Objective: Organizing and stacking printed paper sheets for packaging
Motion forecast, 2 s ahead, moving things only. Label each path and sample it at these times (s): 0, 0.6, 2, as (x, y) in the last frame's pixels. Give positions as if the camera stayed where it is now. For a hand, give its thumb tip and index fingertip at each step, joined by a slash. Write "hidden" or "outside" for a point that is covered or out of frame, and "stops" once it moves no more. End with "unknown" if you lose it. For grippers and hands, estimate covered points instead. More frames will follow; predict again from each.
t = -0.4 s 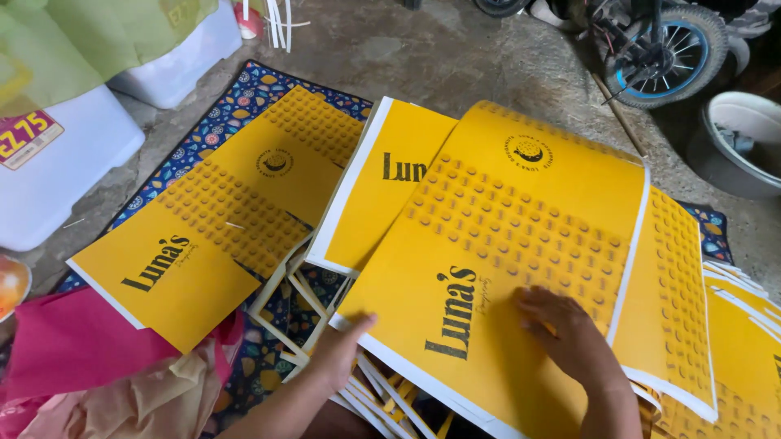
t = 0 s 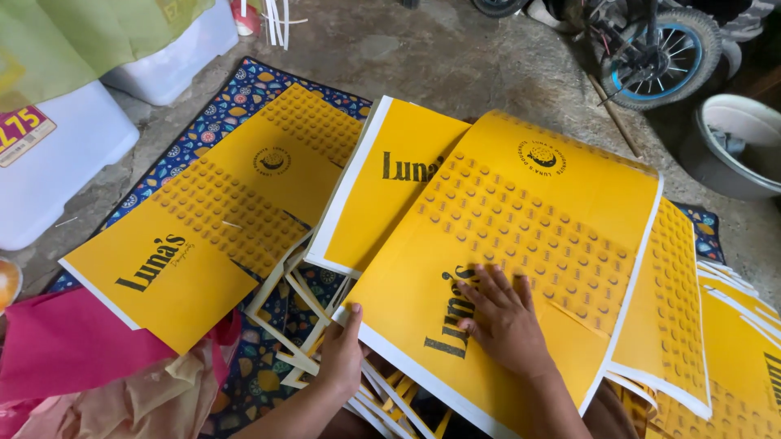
yellow Luna's printed paper sheets: (512, 266) (511, 274) (534, 260)
white paper edge strip: (409, 370) (411, 377) (405, 343)
left hand: (355, 305)/(359, 314) (332, 320)/(358, 333) (367, 316)/(343, 278)
right hand: (459, 323)/(460, 285) (457, 307)/(461, 272) (510, 284)/(517, 258)

